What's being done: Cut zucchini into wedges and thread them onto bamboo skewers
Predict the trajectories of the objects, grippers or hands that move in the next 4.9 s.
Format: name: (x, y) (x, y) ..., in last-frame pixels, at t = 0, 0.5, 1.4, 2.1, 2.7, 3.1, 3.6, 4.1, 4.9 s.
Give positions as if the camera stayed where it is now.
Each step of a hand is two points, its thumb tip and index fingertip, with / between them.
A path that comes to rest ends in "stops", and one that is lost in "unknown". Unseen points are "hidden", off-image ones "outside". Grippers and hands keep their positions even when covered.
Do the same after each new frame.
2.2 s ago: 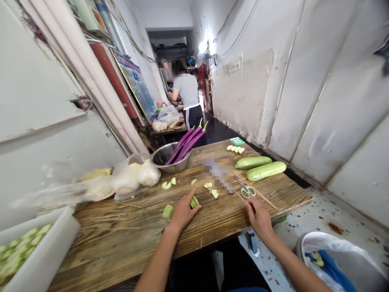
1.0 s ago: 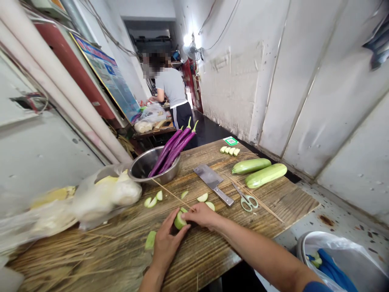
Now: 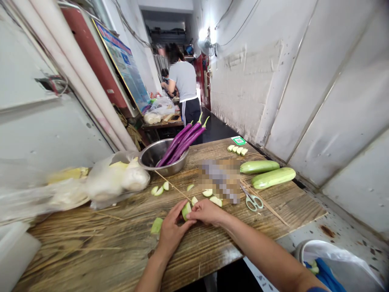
bamboo skewer: (175, 188) (182, 177) (184, 177) (176, 182) (177, 180) (185, 176) (187, 177) (175, 181) (185, 178)
half-moon zucchini wedge: (157, 226) (157, 226) (158, 225) (184, 209) (183, 210) (180, 212) (181, 219) stops
left hand: (193, 219)/(187, 202) (190, 217)/(184, 200) (163, 229)/(153, 219) (188, 218)/(185, 202) (188, 217)/(184, 203) (187, 218)/(183, 202) (172, 212)/(170, 200) (189, 219)/(186, 203) (180, 211)/(178, 199)
right hand: (186, 217)/(194, 218) (193, 205)/(196, 213) (195, 197)/(198, 204) (185, 213)/(189, 213) (187, 210)/(189, 208) (189, 204)/(197, 208) (188, 207)/(193, 206) (187, 214)/(193, 215) (190, 203)/(196, 205)

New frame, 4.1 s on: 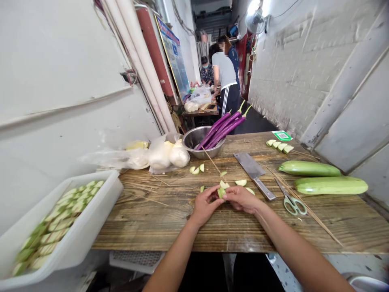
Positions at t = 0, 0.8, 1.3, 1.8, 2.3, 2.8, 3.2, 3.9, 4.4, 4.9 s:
bamboo skewer: (214, 165) (222, 163) (248, 151) (245, 150) (206, 179) (296, 257) (299, 250) (261, 235) stops
large half-moon zucchini wedge: (250, 191) (250, 191) (250, 191) (250, 191) (250, 191) (250, 191) (250, 191) (242, 196) stops
thin green-skinned zucchini piece: (202, 189) (202, 191) (203, 192) (199, 189) (195, 186) (192, 183) stops
left hand: (223, 201)/(221, 186) (215, 192)/(213, 181) (205, 195)/(206, 185) (207, 181)/(209, 174) (205, 177)/(207, 175) (250, 228)/(258, 220) (247, 198)/(254, 191) (241, 197)/(243, 195) (237, 194)/(241, 195) (239, 195)/(242, 196)
right hand: (223, 195)/(226, 198) (225, 187)/(229, 190) (246, 171)/(237, 175) (246, 173)/(238, 173) (228, 189)/(226, 190) (302, 217)/(296, 222) (296, 235)/(288, 236) (264, 242)/(254, 231) (259, 237)/(249, 226) (259, 236)/(249, 225)

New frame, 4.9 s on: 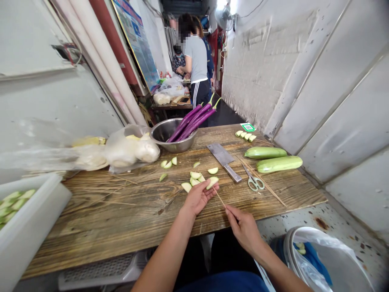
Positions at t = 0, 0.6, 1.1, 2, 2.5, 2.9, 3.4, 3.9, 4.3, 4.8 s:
bamboo skewer: (227, 211) (228, 212) (228, 213) (229, 220) (230, 226) (231, 231) (231, 230) (230, 230) (231, 231) (229, 219)
right hand: (227, 212)/(219, 205) (227, 212)/(219, 205) (227, 212)/(219, 207) (224, 212)/(218, 206) (224, 211)/(218, 212) (224, 210)/(217, 212) (222, 208)/(217, 212) (221, 205)/(215, 211) (220, 202)/(215, 207) (221, 205)/(216, 210)

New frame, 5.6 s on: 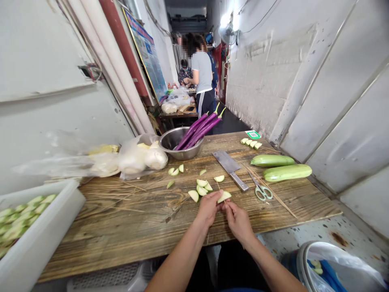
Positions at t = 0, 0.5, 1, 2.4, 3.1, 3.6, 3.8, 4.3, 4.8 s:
bamboo skewer: (230, 211) (228, 207) (226, 220) stops
large half-moon zucchini wedge: (224, 196) (225, 200) (226, 218) stops
half-moon zucchini wedge: (193, 195) (194, 197) (201, 190) (203, 189) (203, 189) (202, 188) (202, 188) (203, 189) (208, 190)
left hand: (225, 191)/(227, 195) (195, 200)/(196, 190) (201, 187)/(199, 193) (202, 186)/(203, 184) (201, 187)/(202, 185) (200, 187)/(201, 184) (200, 186)/(201, 184) (202, 187)/(202, 184) (205, 189)/(206, 186)
right hand: (227, 207)/(222, 212) (228, 209)/(223, 214) (233, 228)/(226, 232) (231, 227)/(223, 230) stops

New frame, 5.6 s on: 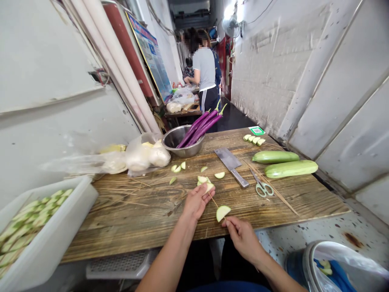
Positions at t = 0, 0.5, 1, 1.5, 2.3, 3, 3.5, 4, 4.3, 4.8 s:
bamboo skewer: (225, 217) (225, 218) (227, 218) (236, 204) (237, 201) (238, 201) (230, 212) (228, 215) stops
large half-moon zucchini wedge: (223, 213) (222, 210) (224, 211) (235, 197) (236, 195) (237, 196) (230, 207) (227, 212) stops
half-moon zucchini wedge: (209, 187) (214, 192) (214, 190) (232, 188) (233, 187) (233, 187) (224, 200) (221, 204) stops
green-edged zucchini wedge: hidden (208, 183) (208, 183) (208, 183) (212, 185) (215, 187) hidden hidden hidden (198, 184)
left hand: (207, 186)/(208, 184) (211, 189)/(212, 188) (216, 191)/(216, 188) (204, 189)/(203, 183) (214, 185)/(213, 188) (216, 188)/(214, 185) (205, 179)/(205, 179) (204, 180)/(204, 180) (205, 180)/(205, 181) (207, 180)/(207, 181)
right hand: (227, 221)/(221, 227) (226, 219)/(220, 225) (227, 220)/(222, 224) (237, 208)/(232, 208) (240, 206)/(235, 207) (240, 206)/(235, 207) (235, 218)/(230, 223) (232, 222)/(228, 227) (233, 223)/(228, 227) (232, 223)/(229, 231)

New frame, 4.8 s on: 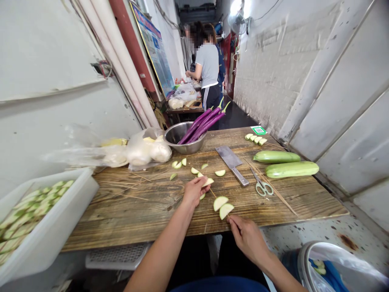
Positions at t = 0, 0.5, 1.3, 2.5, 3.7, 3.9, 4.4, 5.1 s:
bamboo skewer: (227, 214) (226, 215) (224, 215) (225, 214) (226, 211) (229, 206) (234, 203) (230, 208)
large half-moon zucchini wedge: (226, 211) (225, 210) (223, 210) (224, 209) (225, 205) (228, 200) (233, 197) (229, 203)
half-moon zucchini wedge: (220, 203) (219, 202) (218, 201) (219, 200) (220, 196) (224, 192) (229, 189) (224, 194)
half-moon zucchini wedge: (208, 182) (209, 180) (210, 181) (211, 182) (218, 188) (221, 185) (226, 182) (220, 187)
left hand: (207, 178)/(207, 178) (209, 177)/(208, 178) (208, 179)/(209, 178) (209, 179)/(211, 179) (218, 186)/(219, 185) (208, 181)/(210, 179) (196, 187)/(207, 183) (200, 176)/(205, 174)
right hand: (231, 220)/(227, 228) (229, 222)/(225, 228) (227, 221)/(223, 227) (228, 222)/(222, 221) (228, 216)/(222, 215) (232, 212)/(226, 211) (236, 207)/(231, 210) (233, 215)/(228, 214)

